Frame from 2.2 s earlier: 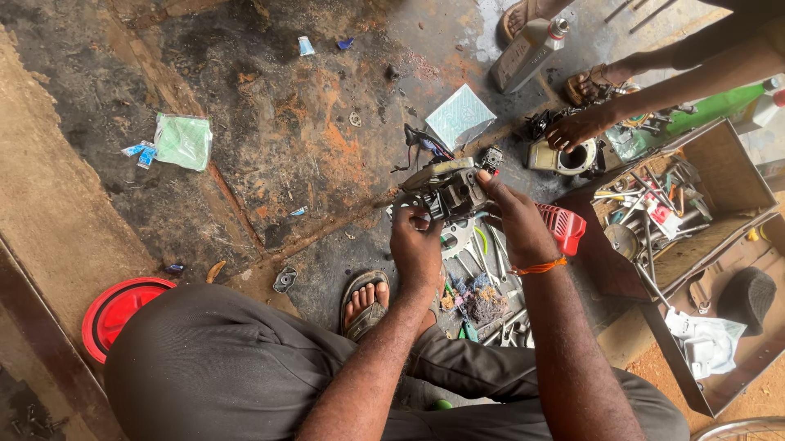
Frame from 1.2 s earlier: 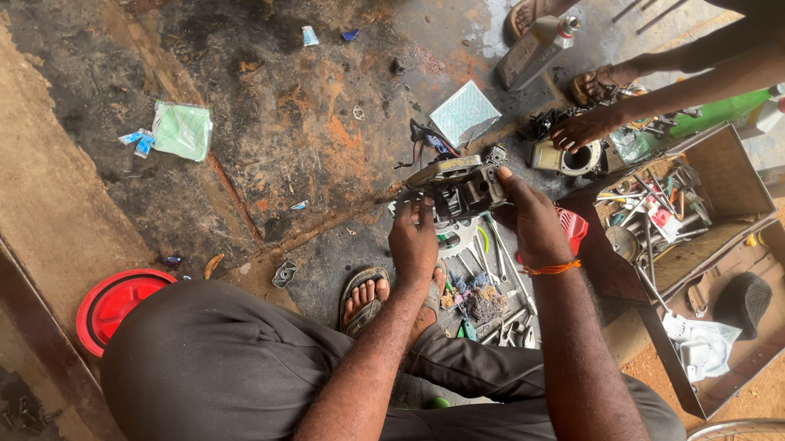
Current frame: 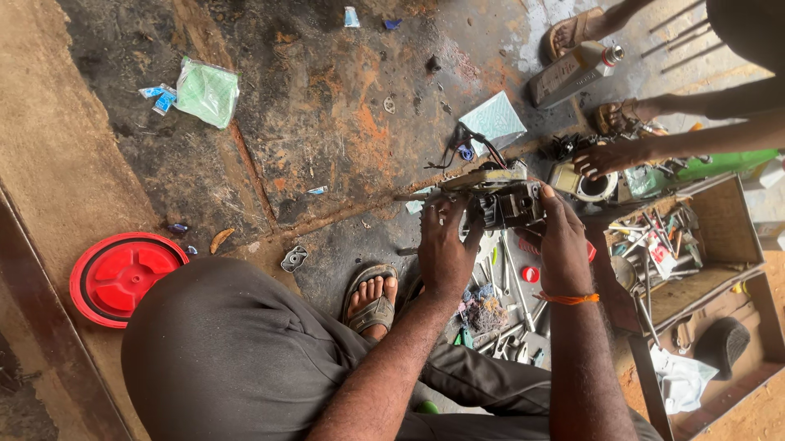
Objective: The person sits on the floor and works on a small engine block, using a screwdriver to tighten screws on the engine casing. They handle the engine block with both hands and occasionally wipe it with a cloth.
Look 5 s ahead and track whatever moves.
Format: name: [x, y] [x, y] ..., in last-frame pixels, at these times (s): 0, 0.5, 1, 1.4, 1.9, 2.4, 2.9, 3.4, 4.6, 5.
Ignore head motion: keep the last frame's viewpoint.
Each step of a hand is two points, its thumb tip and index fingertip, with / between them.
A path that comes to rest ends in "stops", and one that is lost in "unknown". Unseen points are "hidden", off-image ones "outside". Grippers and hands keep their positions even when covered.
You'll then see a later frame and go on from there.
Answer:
left hand: [483, 218]/[461, 196] [483, 217]/[466, 192] [483, 219]/[466, 195] [482, 218]/[468, 192] [483, 219]/[466, 190] [485, 220]/[468, 191] [488, 224]/[464, 197] [484, 226]/[464, 199] [478, 225]/[465, 197] [470, 229]/[447, 201]
right hand: [552, 194]/[534, 185] [559, 195]/[538, 190] [548, 192]/[532, 181] [505, 207]/[539, 187] [528, 202]/[535, 187] [540, 202]/[537, 183] [489, 200]/[526, 188] [486, 197]/[522, 186] [481, 195]/[522, 186] [474, 199]/[521, 185]

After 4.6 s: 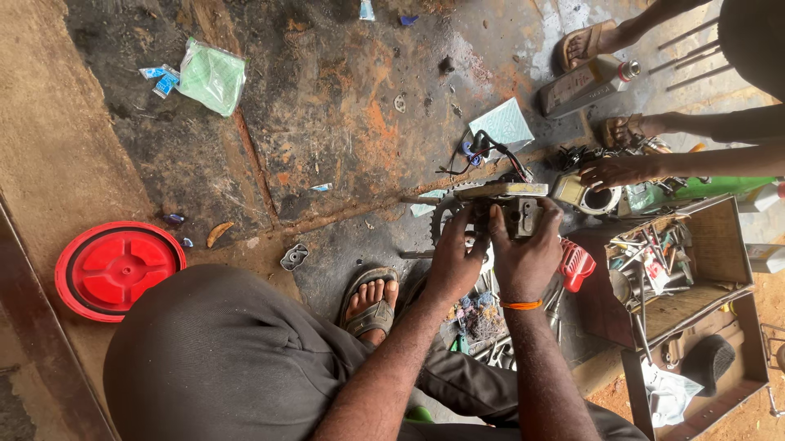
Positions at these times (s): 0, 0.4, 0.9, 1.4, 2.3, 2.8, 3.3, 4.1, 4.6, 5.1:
small finned engine block: [505, 211] [501, 210] [520, 204] [560, 336] outside outside outside outside outside outside
left hand: [488, 234]/[477, 205] [480, 239]/[457, 208] [487, 202]/[487, 184] [529, 290]/[503, 295] [464, 390]/[469, 414] [468, 386]/[462, 412] [467, 391]/[459, 420] [461, 393]/[456, 420] [480, 403]/[453, 427] [479, 403]/[454, 430]
right hand: [496, 206]/[538, 199] [490, 209]/[538, 199] [517, 199]/[565, 189] [640, 377]/[618, 333] outside outside outside outside outside outside

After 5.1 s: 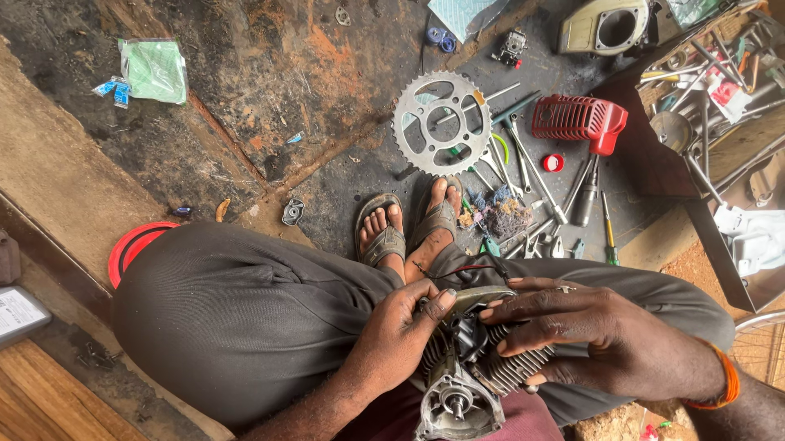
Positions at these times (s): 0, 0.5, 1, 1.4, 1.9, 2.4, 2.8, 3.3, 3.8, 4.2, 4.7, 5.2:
small finned engine block: [477, 363] [459, 354] [440, 353] [439, 353] [446, 355] [459, 358] [471, 349] [475, 353] [469, 349] [471, 360] [481, 368] [478, 370]
left hand: [451, 296]/[440, 326] [434, 285]/[449, 303] [418, 281]/[435, 302] [421, 273]/[440, 295] [422, 278]/[437, 304] [433, 278]/[446, 302] [459, 404]/[443, 287] [471, 394]/[431, 307] [468, 391]/[430, 302] [467, 402]/[431, 318] [477, 415]/[439, 330] [476, 414]/[441, 332]
right hand: [536, 389]/[499, 356] [509, 374]/[477, 332] [468, 356]/[439, 313] [476, 352]/[441, 312] [494, 369]/[461, 333] [506, 368]/[471, 333] [514, 357]/[491, 313] [512, 362]/[492, 313] [501, 363]/[478, 310] [508, 383]/[485, 329] [506, 396]/[491, 341] [507, 405]/[490, 348]

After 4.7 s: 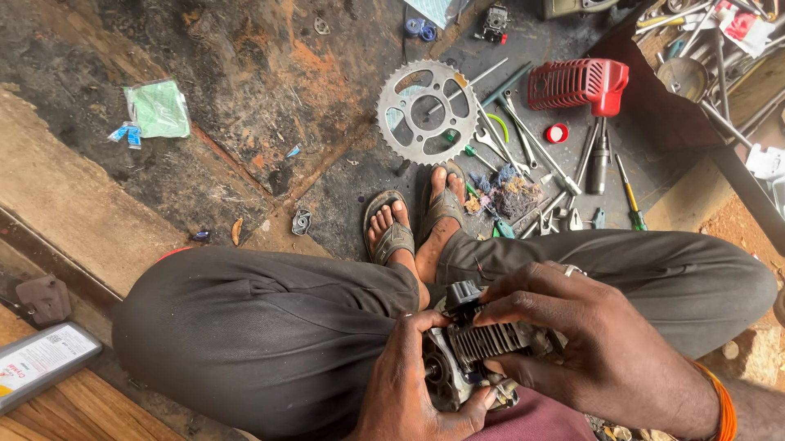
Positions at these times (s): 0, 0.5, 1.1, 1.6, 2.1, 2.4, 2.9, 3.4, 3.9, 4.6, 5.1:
right hand: [499, 372]/[478, 319] [502, 382]/[480, 327] [512, 384]/[482, 331] [519, 386]/[484, 335] [518, 380]/[486, 334] [520, 385]/[491, 338] [516, 383]/[487, 335] [525, 392]/[492, 340] [515, 380]/[485, 334] [498, 358]/[474, 314] [490, 362]/[470, 314]

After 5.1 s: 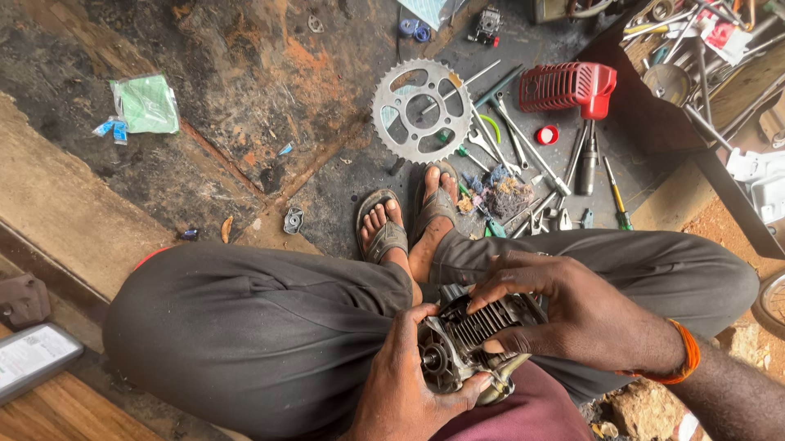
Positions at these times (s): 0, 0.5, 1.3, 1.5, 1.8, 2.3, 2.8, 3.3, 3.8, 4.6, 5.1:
small finned engine block: [471, 339] [471, 344] [495, 355] [500, 350] [526, 316] [525, 289] [498, 280] [476, 261] [443, 91] [438, 88] [429, 101]
left hand: [486, 384]/[430, 305] [490, 392]/[431, 302] [507, 401]/[450, 319] [508, 398]/[458, 310] [519, 356]/[490, 321] [491, 338]/[421, 292] [482, 309]/[405, 254] [461, 277]/[388, 242] [468, 129]/[370, 77] [458, 124]/[399, 84] [453, 134]/[381, 96]
right hand: [489, 356]/[468, 309] [497, 367]/[474, 319] [545, 414]/[519, 370] [545, 407]/[524, 360] [566, 397]/[608, 297] [608, 350]/[557, 220] [519, 344]/[550, 233] [497, 332]/[513, 230] [463, 77]/[446, 32] [454, 81]/[428, 58] [455, 111]/[460, 33]

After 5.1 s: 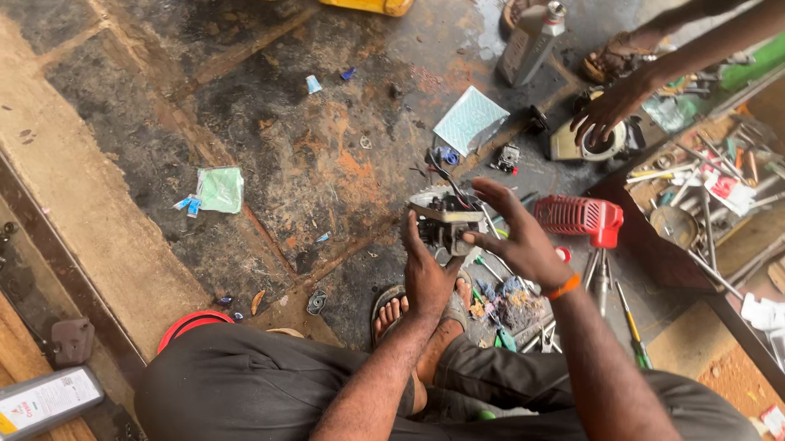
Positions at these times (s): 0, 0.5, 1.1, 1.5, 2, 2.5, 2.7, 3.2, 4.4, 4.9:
multicoloured cotton waste rag: [515, 303] [515, 303] [515, 303] [515, 303] [505, 316] [432, 335] [435, 335] [430, 358] [450, 433] [403, 338]
left hand: [467, 251]/[409, 215] [461, 251]/[410, 219] [463, 250]/[411, 220] [468, 254]/[410, 215] [480, 297]/[399, 261] [411, 297]/[435, 308] [426, 312]/[448, 322] [442, 351]/[439, 325] [458, 372]/[468, 397] [397, 307]/[395, 294]
right hand: [466, 241]/[476, 182] [464, 241]/[470, 199] [466, 241]/[471, 198] [502, 244]/[512, 211] [506, 291]/[513, 282] [437, 401]/[426, 355] [450, 382]/[452, 353] [486, 358]/[435, 340] [466, 383]/[441, 371] [526, 345]/[432, 334]

